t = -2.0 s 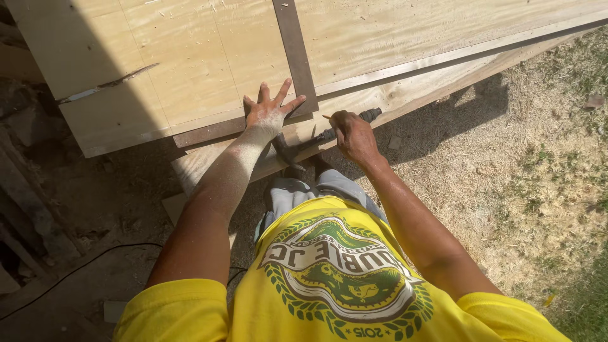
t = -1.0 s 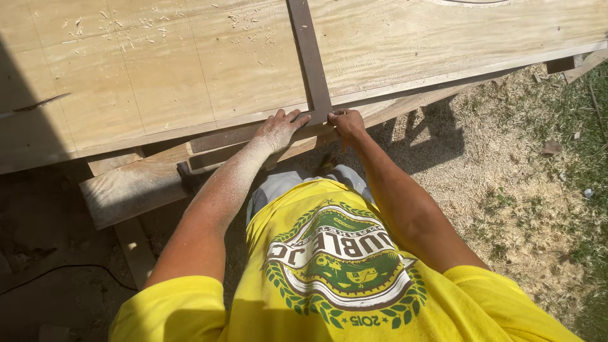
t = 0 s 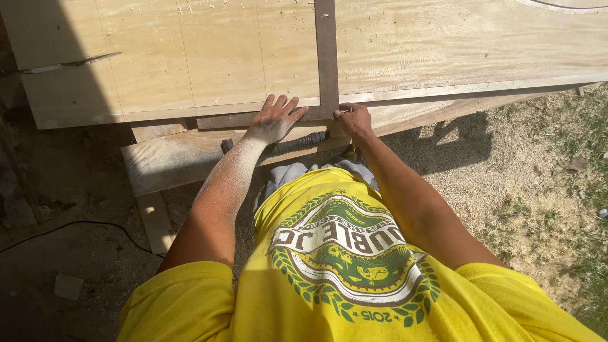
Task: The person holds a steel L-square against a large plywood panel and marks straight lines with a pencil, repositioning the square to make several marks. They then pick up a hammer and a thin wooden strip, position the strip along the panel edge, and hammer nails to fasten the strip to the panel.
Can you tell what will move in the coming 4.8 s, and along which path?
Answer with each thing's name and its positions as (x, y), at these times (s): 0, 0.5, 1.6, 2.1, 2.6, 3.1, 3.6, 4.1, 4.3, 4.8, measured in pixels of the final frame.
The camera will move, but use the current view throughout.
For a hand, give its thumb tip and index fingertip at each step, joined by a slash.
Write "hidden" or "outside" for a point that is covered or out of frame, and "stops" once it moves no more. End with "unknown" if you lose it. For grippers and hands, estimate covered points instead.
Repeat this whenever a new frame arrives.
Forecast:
orange pencil: (354, 149) (352, 145) (348, 141) (349, 142) (347, 143) (351, 144) (360, 78) (344, 59) (344, 22) (331, 40)
left hand: (292, 118)/(305, 108) (288, 119)/(308, 105) (287, 119)/(306, 106) (289, 119)/(307, 105) (289, 120)/(307, 105) (291, 120)/(313, 108) (293, 119)/(314, 108) (294, 123)/(312, 112) (294, 127)/(312, 115) (299, 135)/(312, 120)
right hand: (335, 110)/(337, 107) (336, 110)/(337, 109) (335, 111)/(334, 118) (335, 111)/(333, 117) (334, 111)/(334, 120) (333, 110)/(336, 118) (364, 72)/(362, 79) (349, 41)/(348, 53) (348, 18)/(347, 22) outside

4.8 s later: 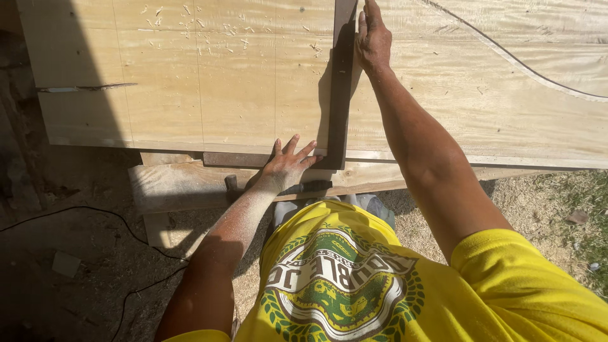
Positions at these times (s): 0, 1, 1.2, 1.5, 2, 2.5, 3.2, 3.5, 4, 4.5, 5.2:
orange pencil: (348, 88) (320, 113) (324, 111) (324, 110) (323, 111) (352, 124) (358, 141) stops
left hand: (304, 169)/(319, 155) (307, 158)/(309, 153) (307, 155)/(312, 148) (273, 147)/(294, 136) (274, 146)/(293, 136) (274, 154)/(297, 150) (265, 153)/(292, 149) stops
right hand: (361, 6)/outside (316, 164)/(320, 123) (315, 157)/(322, 118) (314, 157)/(322, 116) (314, 157)/(323, 116) (329, 158)/(349, 132) (354, 147)/(358, 147) (342, 144)/(342, 147) stops

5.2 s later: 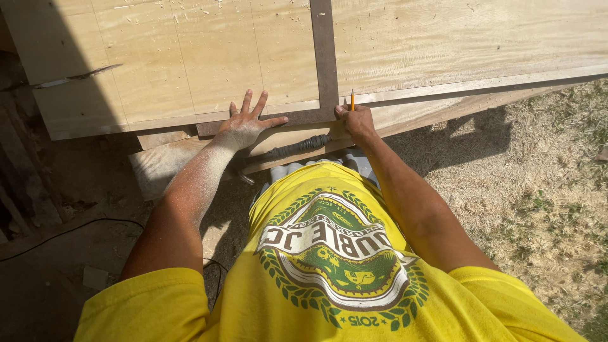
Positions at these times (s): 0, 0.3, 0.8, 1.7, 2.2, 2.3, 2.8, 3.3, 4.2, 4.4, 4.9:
steel L-square: (327, 69) (326, 70) (327, 71) (328, 69) (331, 74) (333, 74) (331, 74) (332, 69) (314, 59) (299, 60) (284, 71)
orange pencil: (352, 102) (353, 101) (352, 100) outside outside outside (340, 9) (345, 75) (329, 104) (313, 107) (302, 111)
left hand: (262, 125)/(286, 119) (264, 125)/(287, 118) (263, 126)/(286, 119) (268, 131)/(288, 122) (270, 136)/(292, 128) (271, 136)/(292, 128) (272, 132)/(292, 126) (270, 126)/(293, 117) (246, 111)/(268, 101) (224, 121)/(241, 105) (220, 120)/(227, 111)
right hand: (337, 107)/(337, 110) (337, 105)/(337, 110) (337, 104)/(338, 110) outside outside outside outside (351, 89)/(349, 76) (317, 113)/(323, 104) (300, 114)/(305, 107) (287, 116)/(293, 112)

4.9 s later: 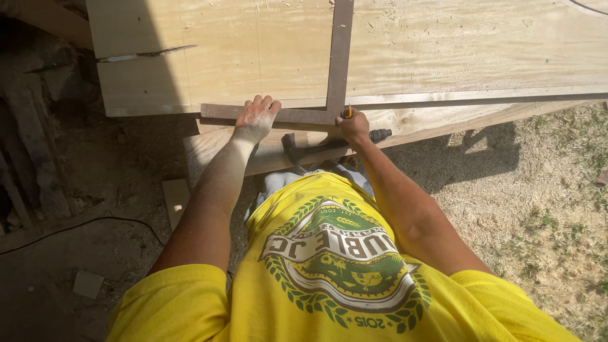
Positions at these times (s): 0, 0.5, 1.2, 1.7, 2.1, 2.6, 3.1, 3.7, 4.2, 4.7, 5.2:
steel L-square: (338, 72) (322, 71) (322, 73) (322, 75) (322, 73) (322, 77) (322, 76) (322, 78) (323, 82) (323, 85) (323, 73)
orange pencil: (350, 112) (341, 111) (343, 111) (343, 111) (344, 109) (343, 109) (346, 103) (340, 4) outside (335, 34) (337, 111)
left hand: (269, 115)/(276, 107) (260, 123)/(275, 111) (260, 123)/(283, 113) (262, 123)/(284, 113) (264, 122)/(284, 113) (263, 124)/(283, 116) (266, 125)/(287, 115) (265, 131)/(287, 119) (262, 140)/(288, 124) (262, 139)/(288, 124) (266, 127)/(288, 115)
right hand: (335, 115)/(339, 113) (325, 109)/(326, 109) (325, 111)/(325, 114) (326, 112)/(327, 116) (326, 110)/(332, 117) (325, 111)/(332, 115) (334, 99)/(345, 110) outside outside outside (342, 120)/(340, 112)

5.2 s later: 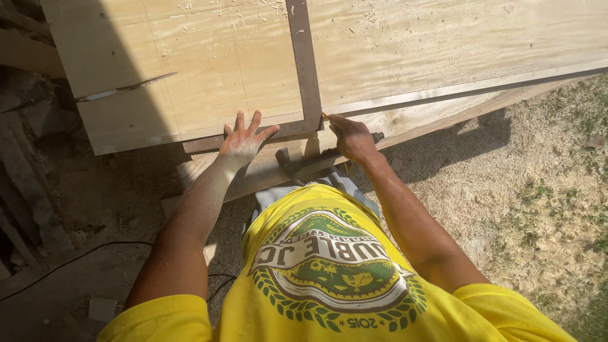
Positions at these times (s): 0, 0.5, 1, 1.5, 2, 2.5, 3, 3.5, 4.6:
steel L-square: (308, 79) (307, 78) (393, 60) (461, 52) (462, 44) (433, 50) (418, 55) stops
orange pencil: (327, 117) (329, 121) (404, 110) (474, 100) (479, 92) (447, 96) (437, 98) (431, 98) (436, 96)
left hand: (257, 140)/(277, 125) (251, 135)/(262, 120) (332, 123)/(342, 106) (393, 112)/(401, 96) (392, 113)/(404, 94) (372, 109)/(375, 97) (354, 117)/(361, 104) (349, 113)/(357, 101) (352, 114)/(364, 102)
right hand: (332, 126)/(329, 118) (314, 116)/(315, 124) (397, 103)/(396, 106) (460, 93)/(456, 95) (462, 89)/(456, 94) (432, 95)/(427, 99) (423, 97)/(419, 101) (420, 98)/(420, 99) (423, 93)/(419, 100)

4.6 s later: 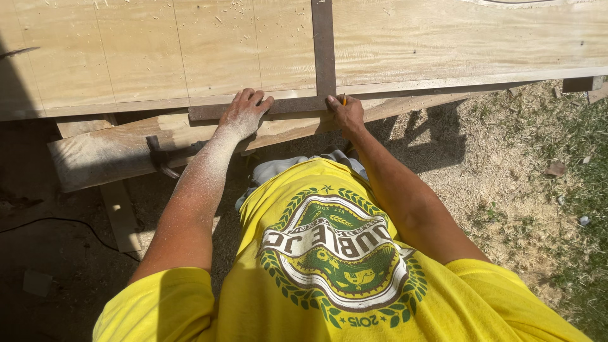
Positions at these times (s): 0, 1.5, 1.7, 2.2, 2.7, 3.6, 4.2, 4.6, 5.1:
steel L-square: (325, 60) (325, 59) (324, 59) (325, 59) (324, 58) (326, 65) (327, 60) (325, 57) (372, 57)
orange pencil: (344, 100) (345, 99) (346, 99) (344, 57) (342, 3) (342, 63) (341, 98) (349, 105) (391, 98)
left hand: (256, 111)/(271, 99) (267, 115)/(291, 106) (268, 116)/(291, 107) (269, 116)/(291, 108) (267, 119)/(291, 108) (266, 125)/(292, 113) (270, 120)/(292, 108) (269, 117)/(290, 105) (307, 112)/(333, 104)
right hand: (328, 95)/(328, 102) (330, 95)/(327, 100) (329, 95)/(327, 100) (345, 78)/(348, 81) (341, 11)/outside outside (347, 113)/(344, 103) (339, 98)/(343, 103) (375, 95)/(376, 98)

